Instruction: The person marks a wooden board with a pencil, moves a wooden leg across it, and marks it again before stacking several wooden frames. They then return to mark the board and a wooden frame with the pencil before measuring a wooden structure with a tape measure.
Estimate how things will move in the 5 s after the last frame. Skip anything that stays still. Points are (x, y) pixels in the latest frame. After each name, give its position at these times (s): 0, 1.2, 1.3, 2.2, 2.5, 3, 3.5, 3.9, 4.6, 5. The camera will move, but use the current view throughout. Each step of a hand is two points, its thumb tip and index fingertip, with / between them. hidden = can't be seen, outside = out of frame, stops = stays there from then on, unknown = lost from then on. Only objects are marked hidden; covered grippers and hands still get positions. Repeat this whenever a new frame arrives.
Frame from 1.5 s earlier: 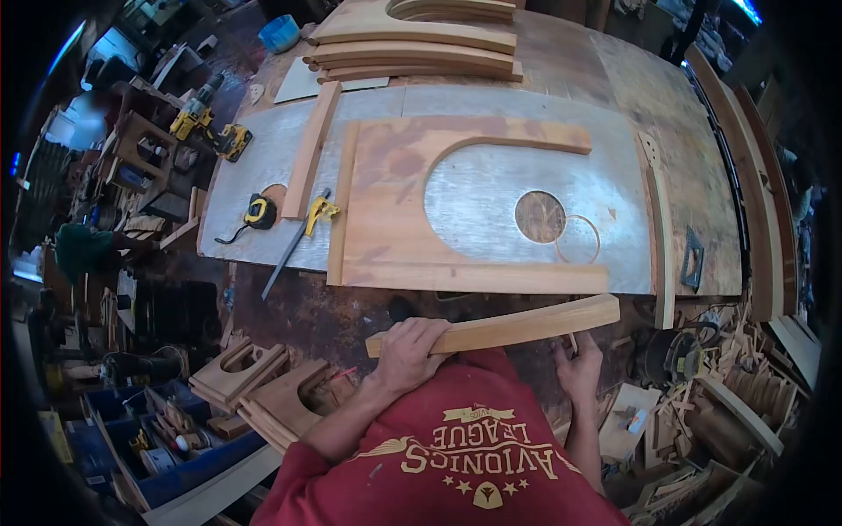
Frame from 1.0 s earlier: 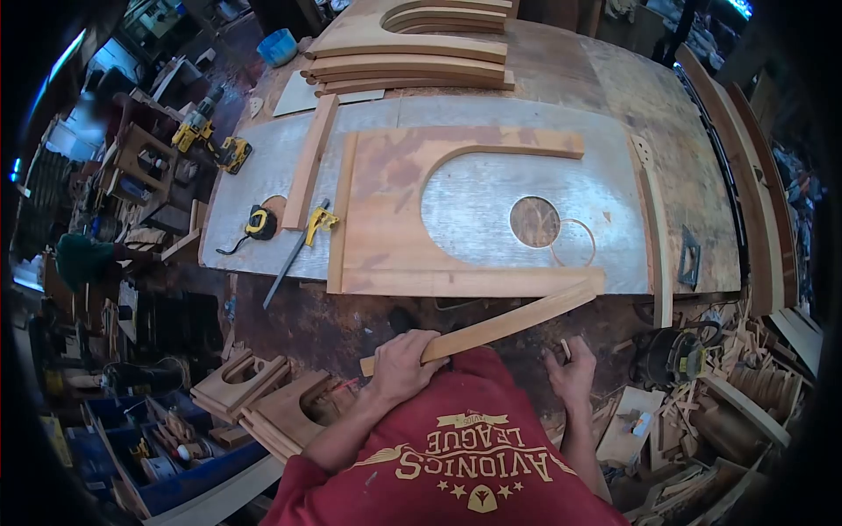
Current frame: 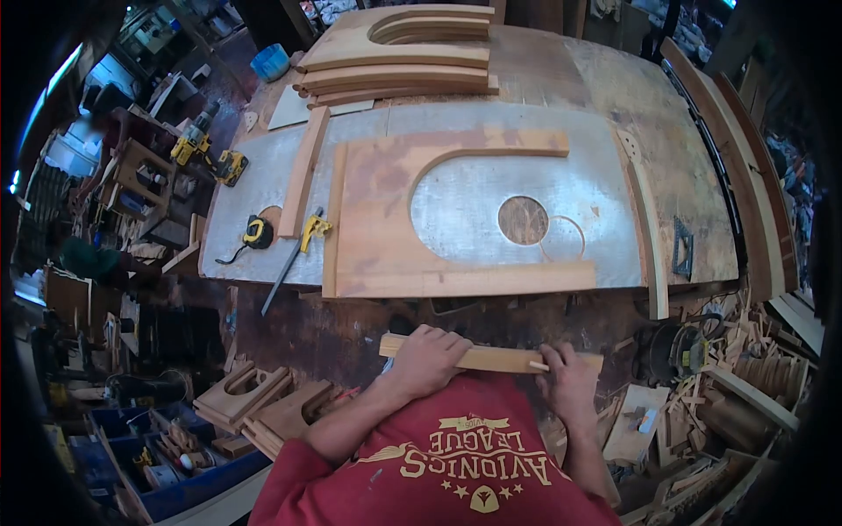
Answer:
wooden leg: (492, 359) (624, 223) stops
wooden leg: (650, 237) (651, 207) (652, 218) (625, 235) (485, 264) (454, 279) (349, 175) (402, 173) (407, 174) (403, 188)
pencil: (539, 366) hidden hidden hidden hidden hidden hidden (425, 312) (442, 309) (428, 285)
left hand: (459, 368)/(468, 346) (360, 268)/(340, 246) (361, 268)/(340, 247) (380, 278)/(379, 239) (376, 333)/(399, 277) (356, 315)/(380, 289) (358, 256)/(361, 245) (368, 267)/(373, 252) (391, 269)/(391, 254) (390, 271)/(391, 256)
right hand: (541, 375)/(547, 352) (653, 254)/(664, 264) (650, 270)/(667, 275) (550, 275)/(571, 253) (393, 294)/(420, 277) (350, 296)/(399, 282) (325, 244)/(364, 222) (401, 296)/(425, 289) (418, 295)/(438, 285) (395, 280)/(416, 258)

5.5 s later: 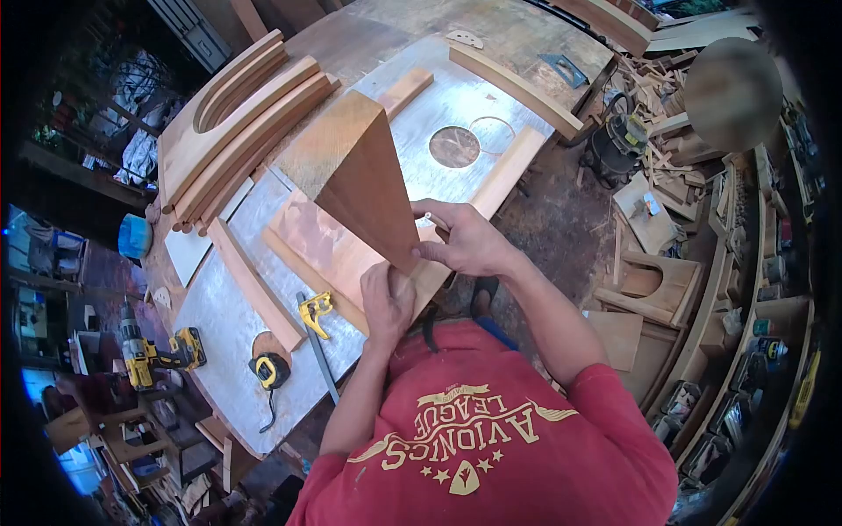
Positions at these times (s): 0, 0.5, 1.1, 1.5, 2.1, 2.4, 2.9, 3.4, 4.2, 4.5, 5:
wooden leg: (366, 191) (358, 202) (354, 213) (351, 212) (356, 212) (357, 211) (357, 213) (359, 213) (368, 217) (376, 213) (385, 204)

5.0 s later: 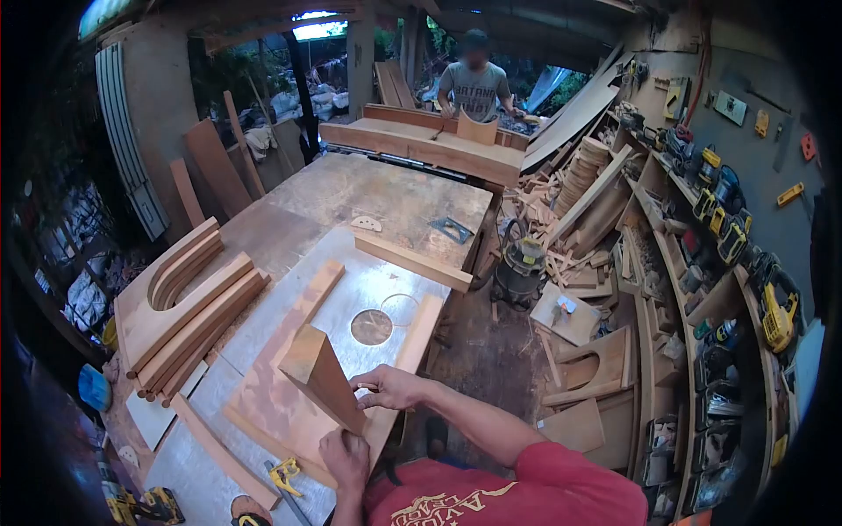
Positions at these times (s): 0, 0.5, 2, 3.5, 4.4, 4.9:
wooden leg: (326, 383) (327, 394) (331, 462) (404, 496) (379, 487) (347, 476)
pencil: (364, 391) (363, 391) hidden (345, 386) (337, 378) (392, 307)
left hand: (360, 440)/(345, 428) (371, 438)/(345, 425) (364, 407)/(340, 425) (367, 411)/(358, 423) (358, 407)/(352, 420) (365, 407)/(342, 424)
right hand: (358, 409)/(342, 391) (360, 408)/(340, 392) (371, 392)/(346, 394) (343, 396)/(343, 400) (334, 387)/(334, 392) (379, 296)/(384, 319)

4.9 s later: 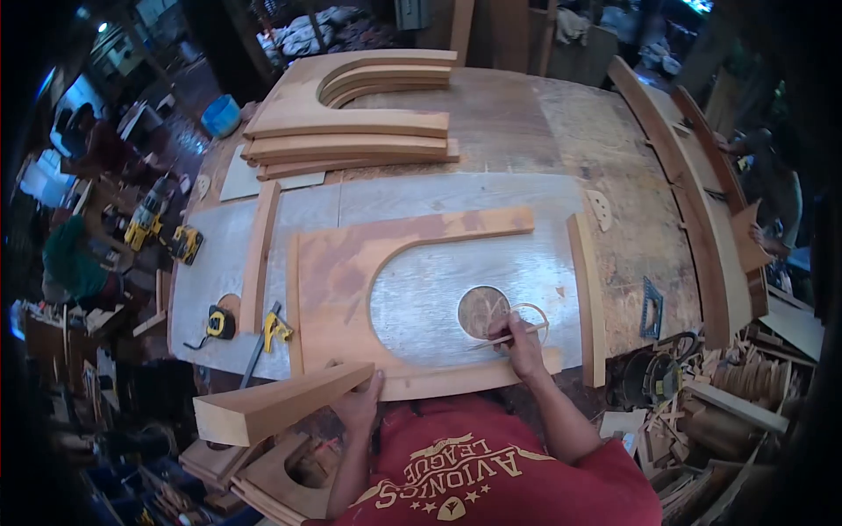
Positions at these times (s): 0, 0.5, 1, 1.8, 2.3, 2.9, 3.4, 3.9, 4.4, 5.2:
wooden leg: (292, 398) (293, 350) (309, 327) (307, 326) (302, 331) (304, 335) (312, 331) stops
pencil: (510, 337) (530, 351) (536, 346) stops
right hand: (515, 314)/(492, 335) (553, 335)/(520, 339) (558, 331)/(523, 331) stops

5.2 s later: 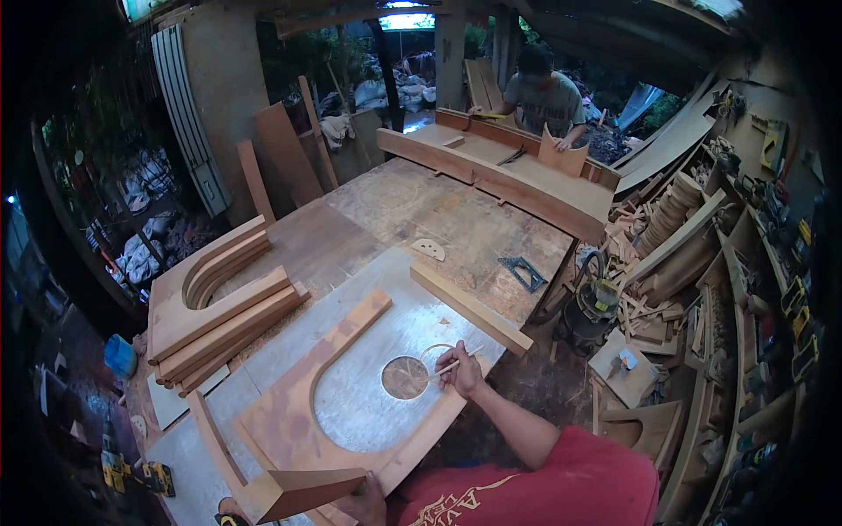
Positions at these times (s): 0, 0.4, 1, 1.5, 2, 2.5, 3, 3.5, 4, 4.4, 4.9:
wooden leg: (307, 489) (305, 489) (344, 454) (183, 445) (200, 453) (217, 460) stops
pencil: (455, 364) (455, 365) (458, 360) (456, 363) (455, 363) (453, 363) (528, 423) (582, 472) (574, 465) (566, 459) (560, 465)
left hand: (371, 475)/(352, 472) (366, 473)/(353, 471) (371, 470)/(334, 466) (239, 494)/(210, 492) unknown

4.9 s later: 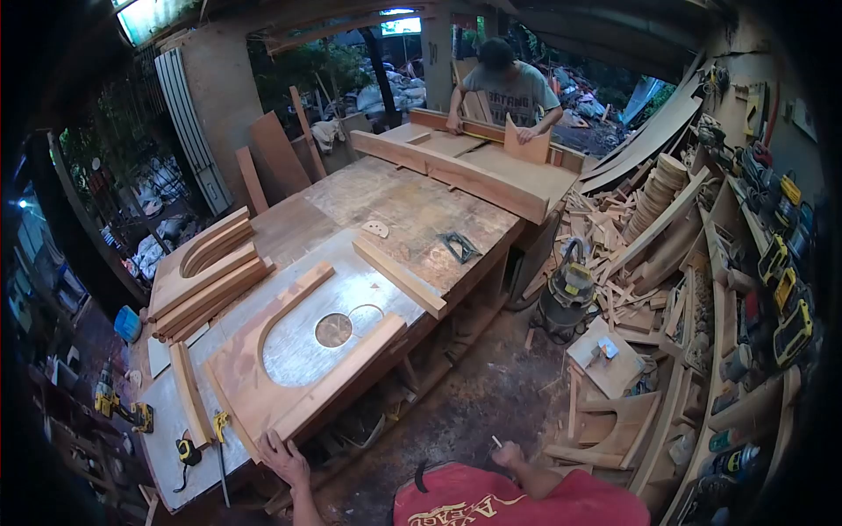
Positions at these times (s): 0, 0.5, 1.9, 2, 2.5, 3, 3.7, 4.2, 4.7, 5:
wooden leg: (399, 275) (396, 272) (229, 281) (228, 289) (199, 323) (187, 351) (176, 360) (177, 363) (200, 327) (220, 311)
pencil: (497, 443) hidden hidden hidden (213, 303) (246, 304) (294, 303) (294, 310) stops
left hand: (290, 446)/(271, 433) (291, 445)/(270, 432) (227, 340)/(220, 324) (225, 338)/(221, 327) (230, 339)/(227, 331) (235, 339)/(232, 336) (235, 340)/(233, 337) (235, 340)/(232, 337) (234, 340)/(230, 333) (229, 346)/(227, 333)
right hand: (493, 451)/(501, 450) (415, 308)/(425, 301) (206, 312)/(207, 300) (208, 316)/(210, 305) (208, 320)/(207, 309) (266, 301)/(271, 301) (294, 289)/(280, 299) (304, 288)/(283, 295) stops

